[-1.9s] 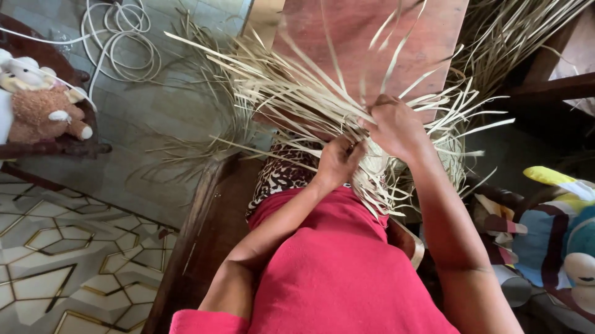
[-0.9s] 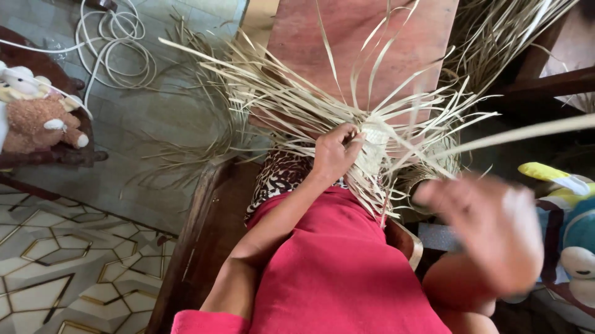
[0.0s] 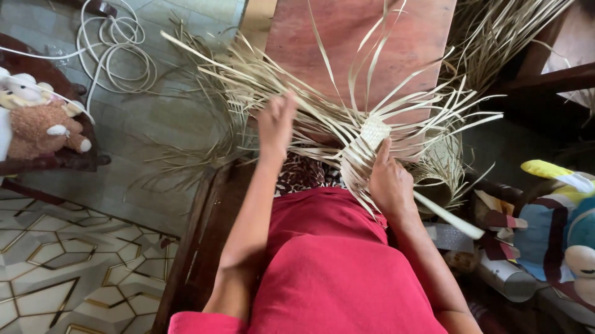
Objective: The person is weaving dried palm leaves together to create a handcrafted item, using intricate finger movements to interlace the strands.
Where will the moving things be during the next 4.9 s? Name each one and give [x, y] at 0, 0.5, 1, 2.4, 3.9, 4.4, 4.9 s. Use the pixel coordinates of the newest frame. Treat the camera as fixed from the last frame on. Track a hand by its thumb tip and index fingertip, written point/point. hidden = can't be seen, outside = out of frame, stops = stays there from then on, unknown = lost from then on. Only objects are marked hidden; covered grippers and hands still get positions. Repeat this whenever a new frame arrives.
partly woven palm leaf piece: [369, 137] [371, 137] [367, 137] [351, 141] [353, 139] [358, 144] [357, 150]
left hand: [289, 93]/[286, 115] [344, 148]/[340, 151] [358, 136]/[349, 134] [333, 112]/[334, 118] [339, 117]/[341, 123] [338, 147]/[329, 155] [339, 148]/[341, 152]
right hand: [380, 175]/[391, 140] [379, 176]/[390, 142] [359, 183]/[370, 151] [357, 133]/[355, 128] [358, 131]/[359, 128] [367, 128]/[370, 119] [344, 123]/[342, 122]

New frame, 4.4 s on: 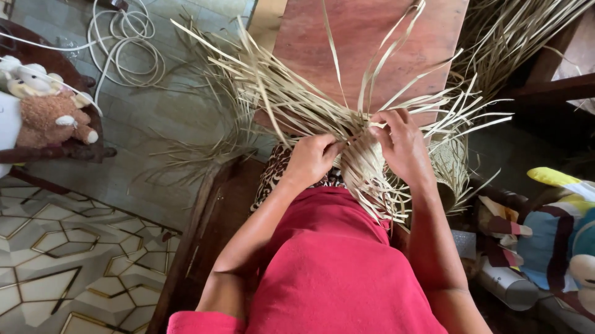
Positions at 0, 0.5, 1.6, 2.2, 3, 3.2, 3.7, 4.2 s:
partly woven palm leaf piece: [363, 144] [361, 150] [374, 147] [366, 157] [373, 143] [374, 137] [370, 152] [371, 151]
left hand: [342, 146]/[332, 154] [343, 147]/[345, 151] [353, 153]/[354, 147] [348, 149]/[351, 150] [357, 147]/[360, 147] stops
right hand: [372, 127]/[375, 119] [350, 122]/[347, 120] [386, 117]/[385, 117] [344, 138]/[349, 139] [372, 153]/[378, 147] [371, 153]/[384, 158] [359, 140]/[383, 155] [366, 134]/[374, 136]

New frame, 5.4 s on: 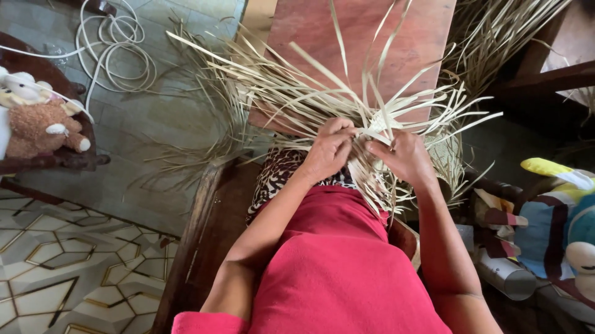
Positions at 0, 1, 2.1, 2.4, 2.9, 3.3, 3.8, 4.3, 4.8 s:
partly woven palm leaf piece: [372, 137] [370, 151] [371, 140] [371, 147] [370, 147] [369, 146] [370, 147] [371, 146] [374, 131]
left hand: [350, 135]/[356, 137] [359, 136]/[351, 152] [363, 137]/[357, 142] [364, 141]/[357, 147] [358, 137]/[354, 140] [358, 139]/[359, 142] [361, 138]/[361, 144] [357, 127]/[352, 145] [363, 130]/[356, 149]
right hand: [367, 142]/[384, 158] [352, 133]/[366, 136] [377, 146]/[390, 153] [362, 139]/[366, 139] [358, 122]/[372, 126] [364, 125]/[367, 117] [356, 125]/[366, 124] [374, 141]/[401, 130] [374, 158]/[383, 133]

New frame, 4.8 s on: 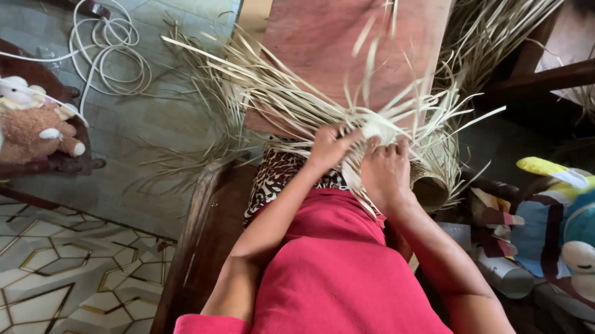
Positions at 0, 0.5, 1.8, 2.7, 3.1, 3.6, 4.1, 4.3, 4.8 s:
partly woven palm leaf piece: [372, 133] [376, 140] [382, 139] [383, 110] [389, 129] [385, 136] stops
left hand: [362, 132]/[354, 151] [265, 42]/[204, 20] [371, 145]/[370, 151] [357, 124]/[359, 127] [372, 140]/[374, 143] [368, 146]/[372, 148] [362, 140]/[365, 142] [361, 138]/[364, 140] [358, 132]/[358, 129]
right hand: [373, 159]/[381, 135] [376, 166]/[389, 146] [354, 175]/[396, 149] [359, 147]/[396, 115] [403, 105]/[391, 103] [382, 94]/[387, 100] [400, 93]/[401, 94] [410, 86]/[407, 91] [391, 115]/[370, 110]

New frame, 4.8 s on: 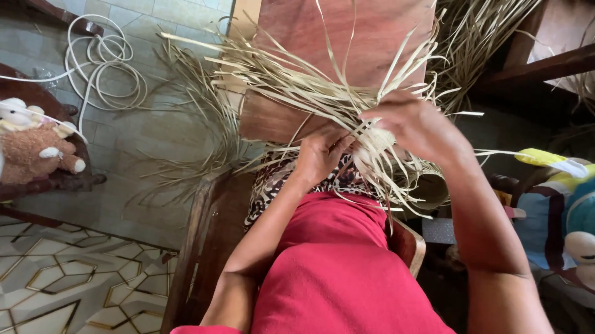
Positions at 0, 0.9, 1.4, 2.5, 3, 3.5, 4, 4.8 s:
partly woven palm leaf piece: [375, 139] [379, 141] [380, 144] [383, 140] [385, 132] [372, 146] [367, 154] [382, 136]
left hand: [352, 139]/[352, 136] [374, 135]/[371, 130] [376, 139]/[370, 149] [366, 134]/[358, 143] [365, 137]/[366, 139] [354, 139]/[349, 147] [349, 147]/[355, 143] [350, 136]/[354, 127]
right hand: [383, 120]/[362, 117] [378, 111]/[382, 116] [372, 117]/[374, 118] [318, 184]/[321, 185] [358, 161]/[352, 163] [372, 114]/[372, 109] [341, 129]/[351, 129] [368, 158]/[366, 156]

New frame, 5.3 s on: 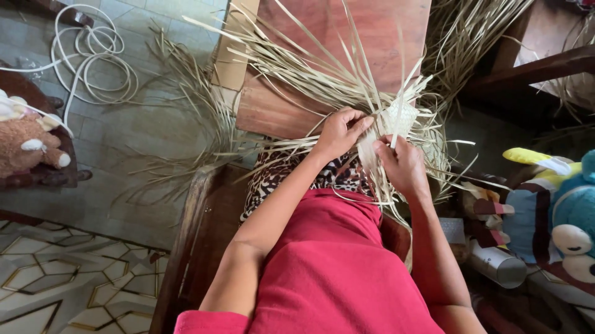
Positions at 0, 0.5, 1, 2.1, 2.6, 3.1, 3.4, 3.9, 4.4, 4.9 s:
partly woven palm leaf piece: [388, 125] [381, 97] [378, 107] [378, 109] [375, 125] [374, 131] [372, 131] [377, 115] [378, 118] [373, 121]
left hand: [370, 122]/[367, 121] [363, 105]/[365, 107] [357, 112]/[361, 114] [359, 112]/[362, 115] [369, 119]/[366, 133] [365, 122]/[365, 129] [364, 120]/[364, 128] [364, 115]/[368, 129] [365, 123]/[367, 125] [374, 128]/[366, 143]
right hand: [374, 145]/[376, 146] [363, 120]/[372, 116] [376, 121]/[371, 123] [380, 130]/[384, 126] [372, 109]/[371, 118] [364, 112]/[382, 106] [354, 108]/[361, 95] [375, 138]/[391, 146] [371, 145]/[388, 146] [369, 117]/[399, 119]

